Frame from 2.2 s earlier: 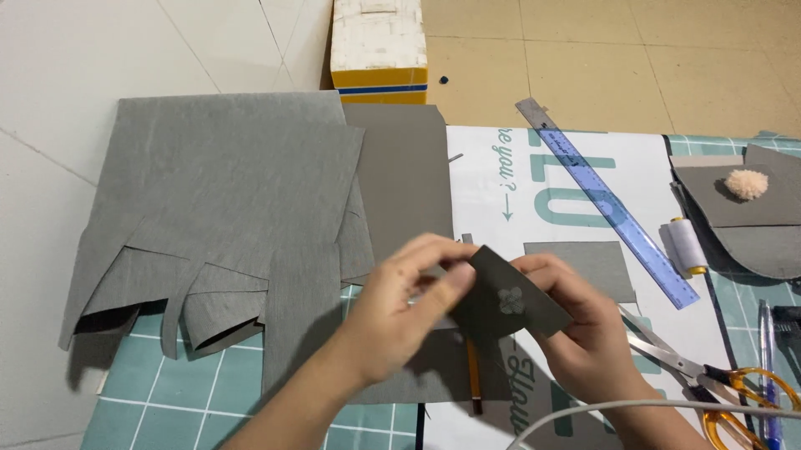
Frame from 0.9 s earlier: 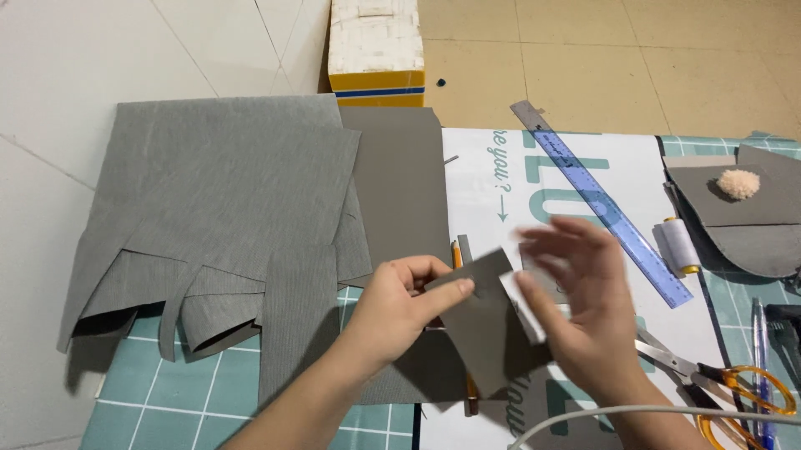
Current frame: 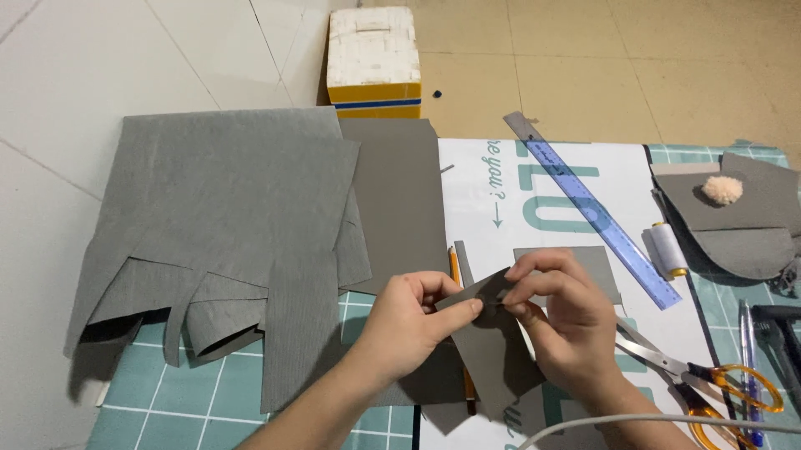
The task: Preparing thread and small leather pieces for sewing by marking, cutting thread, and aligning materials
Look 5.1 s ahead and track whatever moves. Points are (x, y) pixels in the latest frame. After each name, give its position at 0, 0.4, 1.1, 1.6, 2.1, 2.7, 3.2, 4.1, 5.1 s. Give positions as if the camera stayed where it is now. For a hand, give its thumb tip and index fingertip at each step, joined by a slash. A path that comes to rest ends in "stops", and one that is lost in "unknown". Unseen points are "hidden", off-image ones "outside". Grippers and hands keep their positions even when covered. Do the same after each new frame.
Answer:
small notched grey leather piece with flower applique: (493, 328) (489, 320) (402, 250) (470, 256) (494, 270) (488, 270) (487, 269) (491, 264) (512, 276)
sewing needle with white thread: (498, 304) (488, 307) (499, 273) (505, 254) (511, 273) (502, 274) (501, 274) (496, 277) (552, 268)
left hand: (480, 302)/(468, 313) (478, 303)/(463, 316) (381, 222)/(383, 231) (435, 252)/(432, 240) (469, 277)/(470, 267) (470, 277)/(467, 277) (470, 276)/(465, 277) (471, 281)/(474, 268) (473, 298)/(489, 283)

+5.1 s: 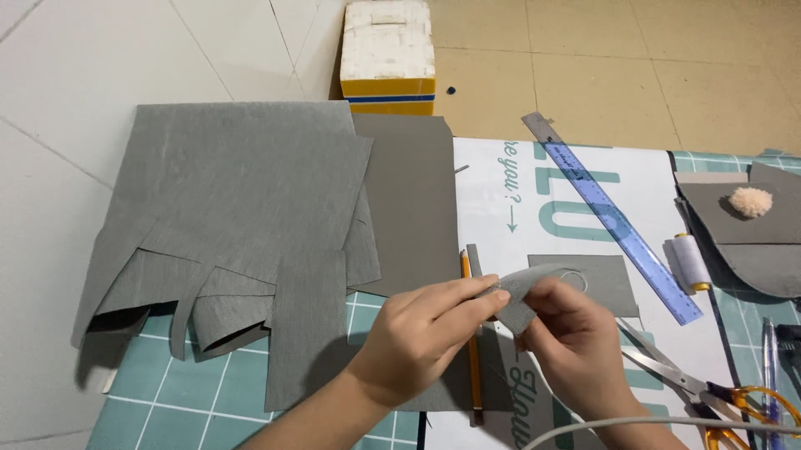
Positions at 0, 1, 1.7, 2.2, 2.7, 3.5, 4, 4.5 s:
small notched grey leather piece with flower applique: (523, 288) (521, 298) (521, 295) (514, 264) (476, 237) (538, 270) (534, 278) (528, 280)
sewing needle with white thread: (566, 280) (569, 282) (567, 284) (496, 286) (477, 258) (515, 305) (522, 312) (531, 307)
left hand: (482, 310)/(500, 295) (479, 309)/(500, 296) (484, 304)/(499, 295) (471, 278)/(471, 265) (434, 247)/(429, 246) (485, 295)/(485, 284) (494, 305)/(496, 292) (484, 305)/(492, 295)
right hand: (522, 312)/(516, 313) (517, 320)/(499, 318) (519, 318)/(496, 336) (516, 295)/(508, 282) (525, 300)/(537, 320) (523, 297)/(533, 280) (516, 300)/(527, 290) (543, 295)/(546, 298)

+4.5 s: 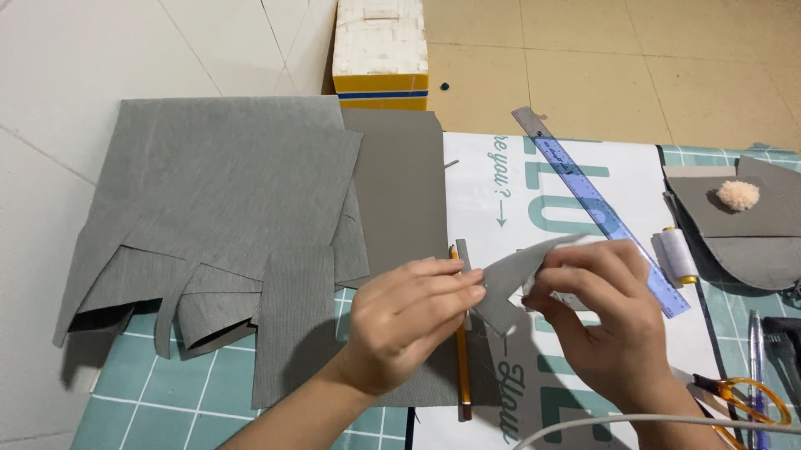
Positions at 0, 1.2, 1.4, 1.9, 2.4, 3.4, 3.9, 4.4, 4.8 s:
small notched grey leather piece with flower applique: (516, 278) (498, 279) (497, 282) (514, 295) (434, 204) (368, 159) (415, 187) (459, 294) (524, 348)
sewing needle with white thread: (519, 304) (479, 308) (482, 311) (490, 286) (445, 265) (408, 229) (405, 241) (470, 320) (510, 358)
left hand: (470, 303)/(478, 293) (457, 281)/(468, 274) (461, 282)/(470, 278) (477, 302)/(487, 293) (392, 229)/(391, 214) (326, 192)/(319, 184) (370, 215)/(365, 199) (440, 286)/(452, 280) (501, 340)/(510, 333)
right hand: (531, 292)/(534, 295) (495, 310)/(492, 315) (495, 311)/(504, 329) (503, 314)/(500, 323) (492, 340)/(494, 365) (525, 309)/(512, 329) (555, 295)/(524, 302) (590, 252)/(578, 260) (528, 330)/(521, 337)

